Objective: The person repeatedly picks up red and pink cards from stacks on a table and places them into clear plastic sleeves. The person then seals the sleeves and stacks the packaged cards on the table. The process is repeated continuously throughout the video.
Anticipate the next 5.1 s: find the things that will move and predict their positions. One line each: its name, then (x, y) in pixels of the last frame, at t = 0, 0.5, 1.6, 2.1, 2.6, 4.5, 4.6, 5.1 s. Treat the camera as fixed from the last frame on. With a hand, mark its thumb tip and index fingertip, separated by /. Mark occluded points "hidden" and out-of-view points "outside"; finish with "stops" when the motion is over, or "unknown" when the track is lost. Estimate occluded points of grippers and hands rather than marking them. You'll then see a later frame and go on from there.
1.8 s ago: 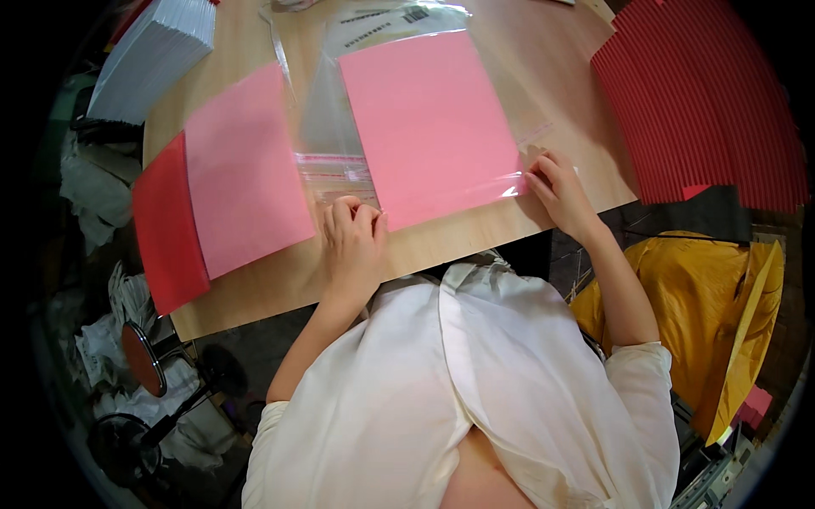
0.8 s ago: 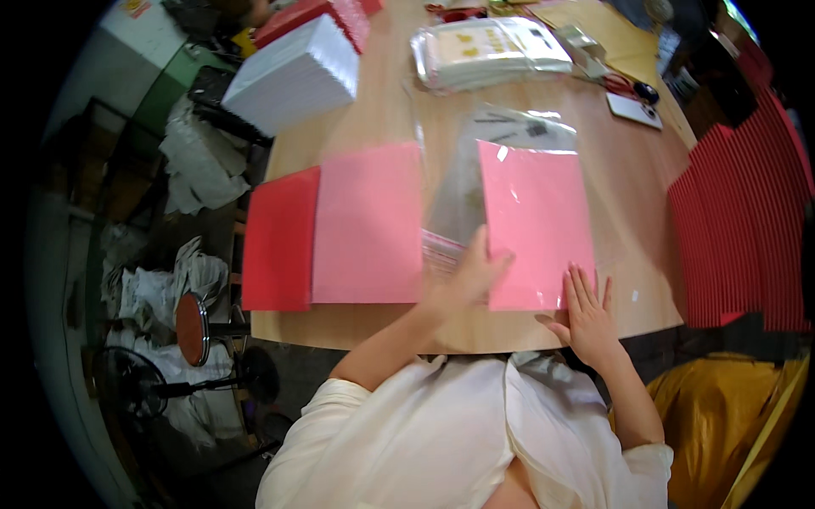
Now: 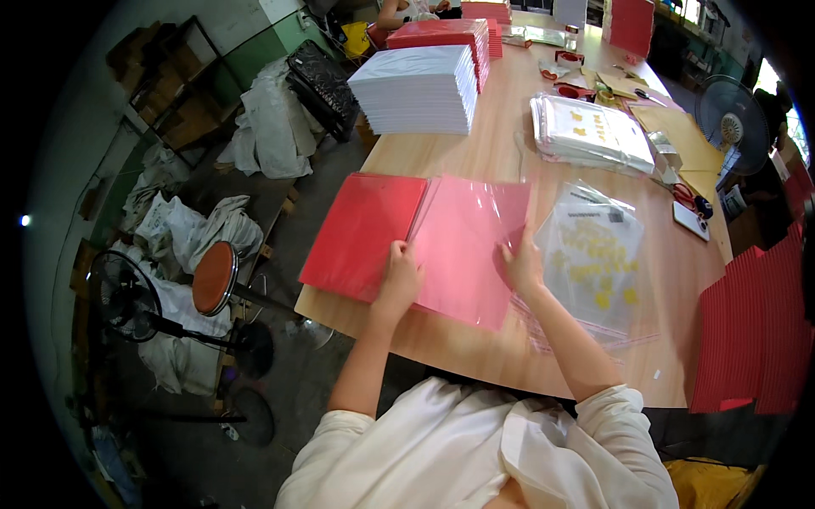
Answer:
bunch of red cards: hidden hidden hidden hidden hidden (639, 305) (662, 314) (651, 376)
clear plastic sleeve: (588, 261) (588, 261) (588, 261) (588, 261) (588, 261) (588, 261) (570, 250) (580, 267)
left hand: (422, 268)/(412, 239) (450, 296)/(444, 273) (749, 302)/(761, 287) (786, 313)/(801, 292) unknown

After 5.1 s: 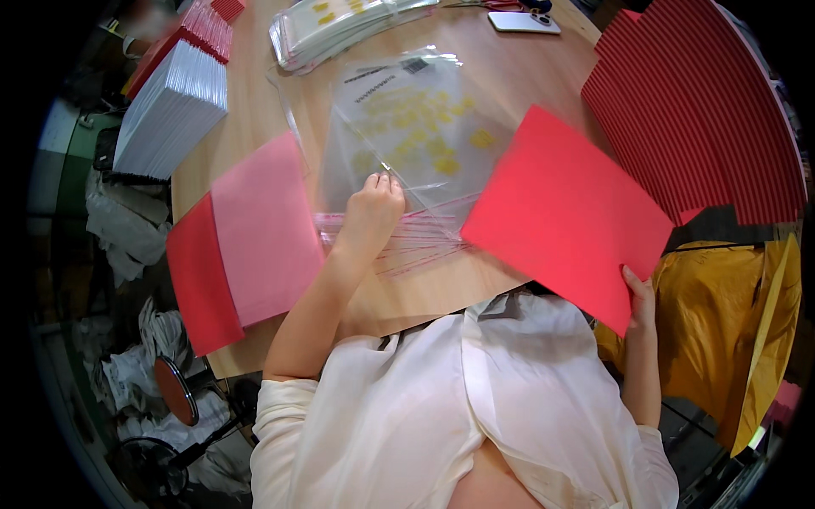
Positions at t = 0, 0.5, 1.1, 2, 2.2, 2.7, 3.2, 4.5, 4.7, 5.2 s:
bunch of red cards: (569, 214) (568, 229) (547, 242) (520, 241) (519, 242) (515, 222) (508, 221) (514, 214) stops
clear plastic sleeve: (410, 146) (407, 139) (383, 129) (385, 124) (387, 124) (384, 139) stops
left hand: (389, 200)/(389, 184) (434, 195)/(435, 165) (407, 189)/(399, 165) (392, 187)/(391, 169) (389, 182)/(387, 176) (390, 213)/(389, 206) (388, 229)/(375, 212) (402, 237)/(371, 220) (401, 236)/(370, 218) (392, 221)/(372, 218)
right hand: (626, 266)/(624, 250) (622, 274)/(620, 258) (608, 278)/(604, 264) (585, 263)/(579, 254) (584, 266)/(577, 256) (577, 257)/(570, 249) (566, 259)/(562, 249) stops

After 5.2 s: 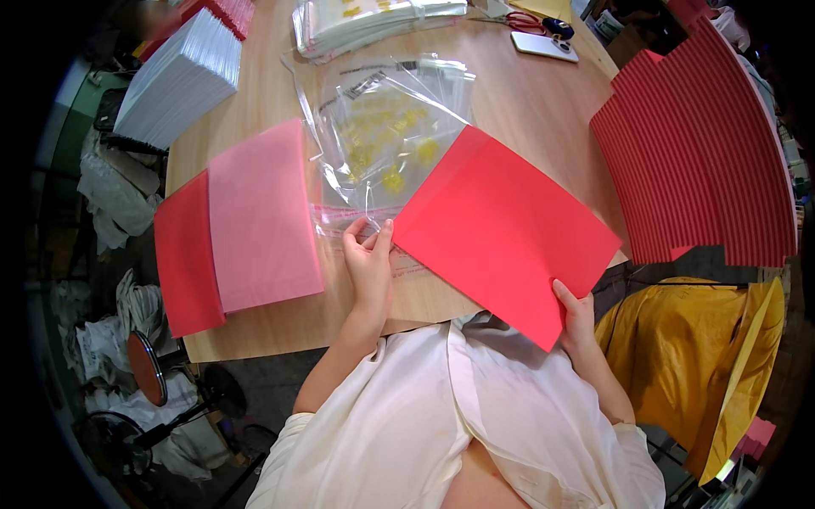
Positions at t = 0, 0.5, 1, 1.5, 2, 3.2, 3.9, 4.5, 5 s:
bunch of red cards: (506, 233) (510, 230) (550, 207) (644, 63) outside (516, 16) (492, 128) (486, 60) (451, 168)
clear plastic sleeve: (388, 146) (394, 144) (408, 143) (429, 138) (437, 138) (488, 119) (490, 136) (484, 68) (451, 170)
left hand: (389, 225)/(369, 219) (412, 221)/(403, 214) (464, 276)/(467, 265) (412, 67)/(405, 28) (414, 25)/outside (429, 1)/outside (430, 46)/outside (279, 105)/(281, 88) (427, 267)/(428, 251)
right hand: (557, 281)/(557, 269) (565, 278)/(564, 265) (610, 260)/(612, 244) (756, 92)/(753, 66) unknown

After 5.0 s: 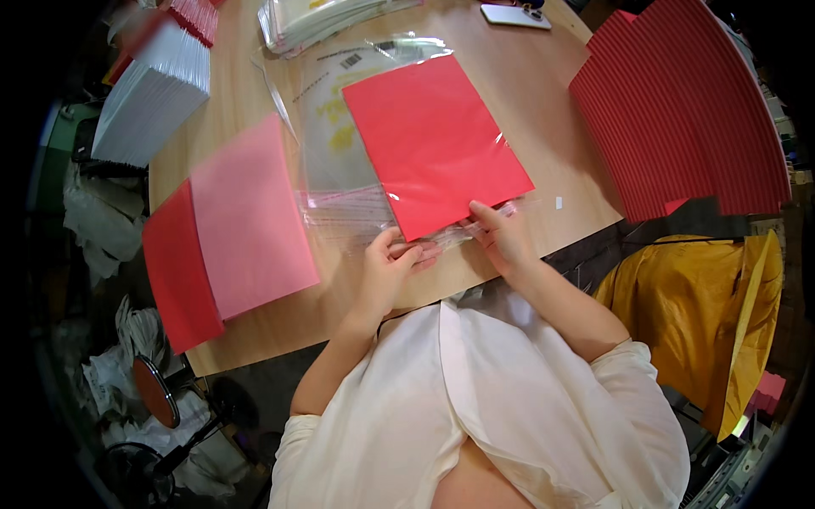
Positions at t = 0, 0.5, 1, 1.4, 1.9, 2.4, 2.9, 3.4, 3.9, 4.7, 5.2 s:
bunch of red cards: (436, 143) (431, 145) (433, 145) (431, 152) (429, 152) (429, 151) (425, 145) (429, 140) (287, 149) (194, 255) (173, 247)
clear plastic sleeve: (436, 145) (431, 149) (433, 149) (431, 154) (428, 154) (429, 153) (425, 145) (429, 140) (287, 149) (194, 255) (173, 247)
thin adhesive backing strip: (465, 229) (488, 222) (483, 224) (534, 228) (589, 259) hidden hidden hidden hidden hidden hidden
left hand: (422, 245)/(421, 229) (418, 259)/(392, 218) (412, 260)/(405, 232) (403, 252)/(397, 249) (391, 248)/(386, 246) (387, 242)/(380, 241) (430, 244)/(417, 195) (394, 151)/(374, 138) (220, 206)/(213, 170) (173, 293)/(160, 285) (345, 166)/(340, 123)
right hand: (477, 200)/(476, 196) (421, 258)/(421, 247) (423, 258)/(426, 249) (567, 226)/(566, 225) (587, 249)/(587, 241) (526, 200)/(529, 196) (488, 220)/(500, 167) (481, 234)/(487, 181) (553, 182)/(551, 148) (580, 154)/(577, 125) (761, 89)/(757, 82)

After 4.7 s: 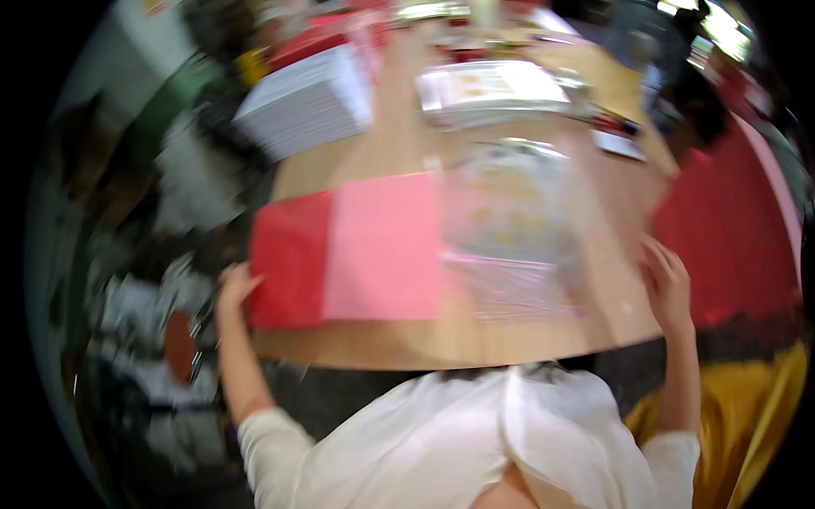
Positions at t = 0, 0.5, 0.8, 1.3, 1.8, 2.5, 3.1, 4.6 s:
bunch of red cards: (290, 261) (299, 246) stops
clear plastic sleeve: (290, 261) (299, 246) stops
bunch of pink cards: (773, 172) (787, 176) (791, 183) hidden hidden hidden hidden hidden
left hand: (259, 282)/(248, 269) (484, 237)/(491, 204) (606, 266)/(624, 240) (729, 202)/(749, 174) (736, 167)/(758, 155) (734, 183)/(761, 178) (735, 182)/(760, 177) (746, 203)/(768, 180)
right hand: (646, 262)/(647, 240) (780, 196)/(780, 191) (774, 197)/(774, 192) (783, 191)/(778, 179) (775, 214)/(780, 186) (788, 203)/(782, 182) (780, 215)/(779, 186) (778, 204)/(781, 181)

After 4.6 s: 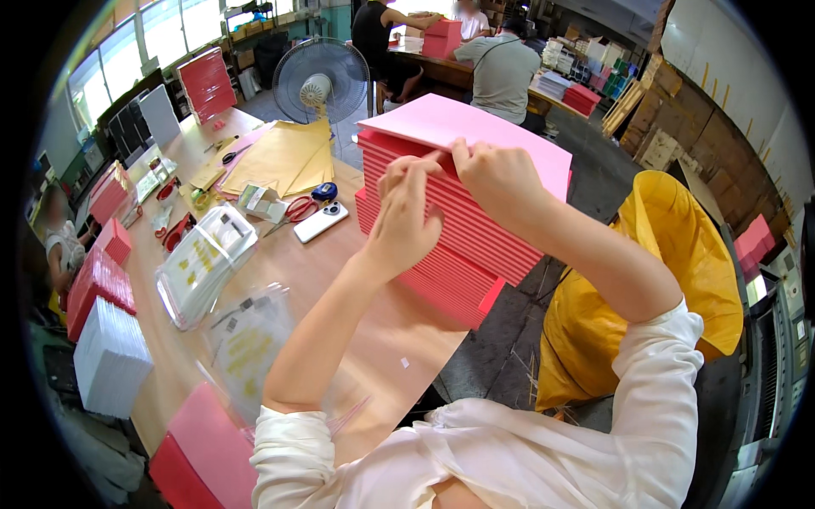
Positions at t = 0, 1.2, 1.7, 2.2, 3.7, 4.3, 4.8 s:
bunch of pink cards: (469, 134) (330, 412) (337, 395) (350, 370) (376, 384) stops
clear plastic sleeve: (255, 350) (255, 350) (255, 350) (255, 350) (263, 363) (261, 370) (268, 375)
left hand: (428, 208)/(436, 164) (294, 433)/(288, 426) (298, 420)/(293, 413) (282, 409)/(279, 401) (291, 420)/(278, 413) (300, 435)/(276, 431) (308, 436)/(300, 426)
right hand: (476, 164)/(466, 138) (421, 397)/(379, 365) (397, 371)/(393, 362) (412, 367)/(407, 358) (429, 384)/(424, 378) (425, 390)/(423, 382) (424, 391)/(423, 380)

